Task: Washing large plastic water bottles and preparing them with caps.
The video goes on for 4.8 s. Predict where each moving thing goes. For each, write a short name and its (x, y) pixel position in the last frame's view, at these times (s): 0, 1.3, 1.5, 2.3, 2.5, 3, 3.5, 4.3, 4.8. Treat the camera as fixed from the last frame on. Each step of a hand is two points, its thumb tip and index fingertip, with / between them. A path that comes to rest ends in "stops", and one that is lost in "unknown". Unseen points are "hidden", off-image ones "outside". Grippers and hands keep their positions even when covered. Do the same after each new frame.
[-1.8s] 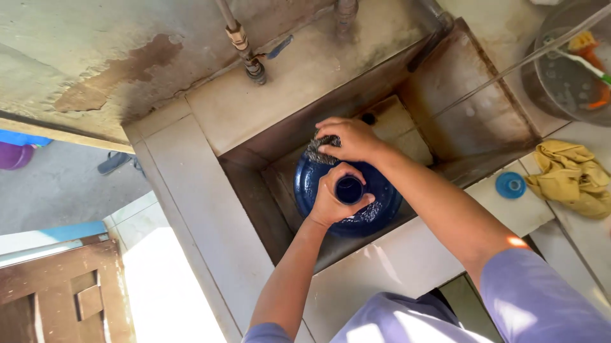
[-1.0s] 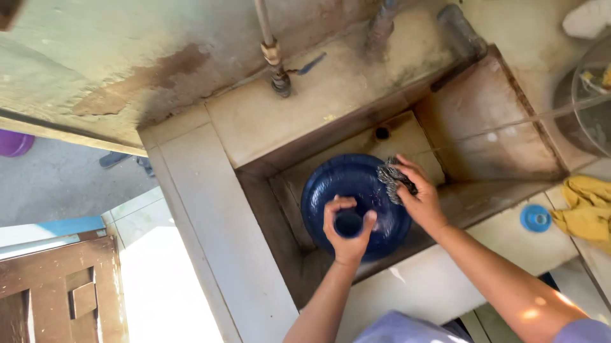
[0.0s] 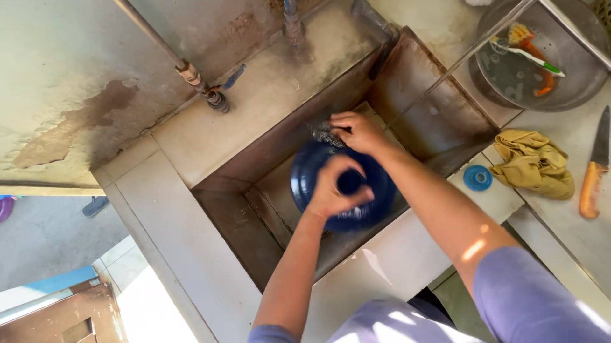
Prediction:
large blue plastic water bottle: (343, 185) (351, 171) (355, 164) (357, 169) (343, 177) (333, 170) (334, 171) (335, 162) (340, 163)
steel wool scrubber: (330, 136) (375, 120) (370, 136) (335, 160) (356, 136) (374, 123) (372, 126) (313, 127) (339, 121)
left hand: (366, 181)/(351, 166) (363, 171)/(348, 158) (354, 143)/(336, 141) (286, 173)/(291, 178) (273, 185)/(267, 183) (257, 182)/(254, 178) (260, 178)/(259, 176) (262, 168)/(259, 170) (263, 170)/(259, 170)
right hand: (337, 126)/(333, 115) (376, 122)/(375, 102) (365, 148)/(359, 130) (333, 169)/(334, 150) (350, 137)/(349, 132) (365, 121)/(369, 121) (363, 121)/(363, 125) (302, 132)/(309, 121) (325, 121)/(333, 117)

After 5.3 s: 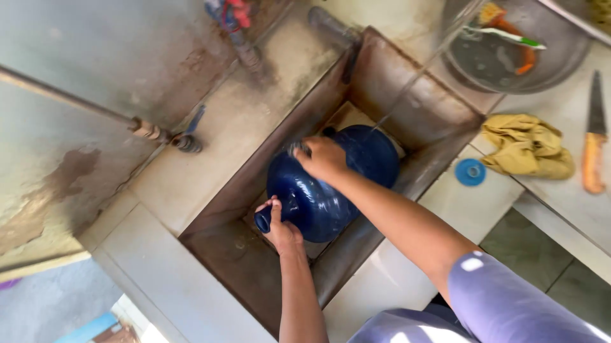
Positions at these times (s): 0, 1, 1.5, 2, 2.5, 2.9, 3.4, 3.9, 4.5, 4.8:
large blue plastic water bottle: (329, 183) (385, 145) (417, 197) (402, 169) (437, 229) (340, 207) (314, 196) (284, 182) (288, 181) (285, 178)
steel wool scrubber: (302, 150) (478, 29) (420, 143) (457, 191) (462, 171) (371, 211) (282, 180) (288, 131) (298, 125) (285, 121)
left hand: (276, 201)/(270, 203) (396, 137)/(379, 129) (433, 180)/(418, 169) (411, 173)/(398, 170) (468, 219)/(445, 207) (276, 220)/(271, 223) (240, 235)/(247, 231) (214, 221)/(221, 220) (215, 207)/(224, 213) (213, 200)/(220, 202)
right hand: (297, 149)/(302, 141) (472, 49)/(465, 25) (419, 153)/(428, 125) (432, 216)/(446, 191) (434, 205)/(452, 174) (362, 237)/(361, 202) (280, 183)/(276, 169) (283, 148)/(281, 133) (300, 140)/(292, 126) (284, 135)/(280, 123)

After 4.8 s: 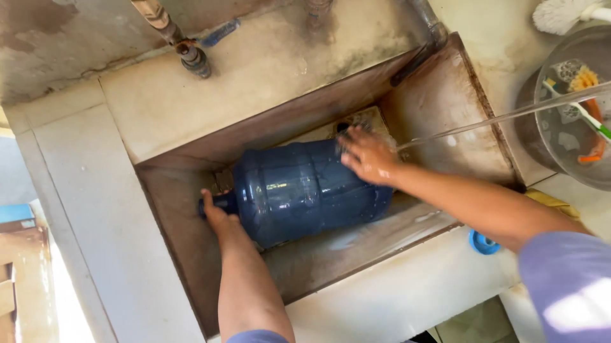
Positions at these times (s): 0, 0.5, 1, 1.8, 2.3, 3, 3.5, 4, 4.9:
large blue plastic water bottle: (305, 191) (311, 180) (318, 187) (308, 185) (314, 192) (309, 192) (312, 192) (292, 193) (403, 231)
steel wool scrubber: (351, 141) (308, 160) (322, 155) (310, 158) (302, 162) (365, 152) (367, 151) (367, 163) (416, 166)
left hand: (208, 187)/(215, 192) (218, 172)/(218, 187) (235, 174)/(233, 177) (233, 169)/(223, 181) (244, 175)/(237, 178) (228, 178)/(227, 184) (225, 178)/(227, 184) (211, 173)/(206, 170) (379, 203)/(361, 190)
right hand: (344, 159)/(341, 137) (297, 192)/(293, 161) (309, 179)/(307, 153) (292, 177)/(297, 153) (278, 184)/(280, 164) (350, 161)/(354, 153) (350, 166)/(353, 150) (359, 170)/(364, 161) (416, 165)/(416, 162)

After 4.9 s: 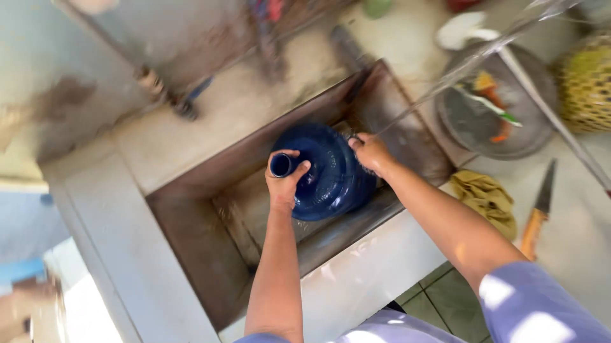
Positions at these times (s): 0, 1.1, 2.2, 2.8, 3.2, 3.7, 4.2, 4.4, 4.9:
large blue plastic water bottle: (320, 171) (413, 177) (413, 177) (413, 177) (413, 177) (413, 177) (413, 177) (413, 177) hidden
steel wool scrubber: (357, 145) (533, 112) (533, 112) (533, 112) (533, 112) (533, 112) (533, 112) hidden hidden
left hand: (312, 164)/(297, 154) (379, 120)/(381, 115) (410, 111)/(407, 108) (409, 113)/(413, 102) (417, 120)/(415, 110) (467, 192)/(484, 160) (562, 333)/(551, 315) outside outside
right hand: (352, 141)/(356, 141) (391, 108)/(386, 108) (411, 119)/(417, 119) (421, 116)/(416, 109) (419, 126)/(407, 112) (470, 196)/(492, 171) (541, 335)/(543, 315) outside outside

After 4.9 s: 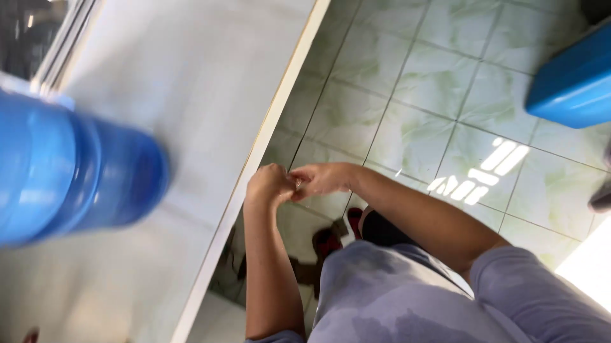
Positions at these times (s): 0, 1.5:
left hand: (294, 181)/(279, 166) outside
right hand: (295, 203)/(291, 198) outside

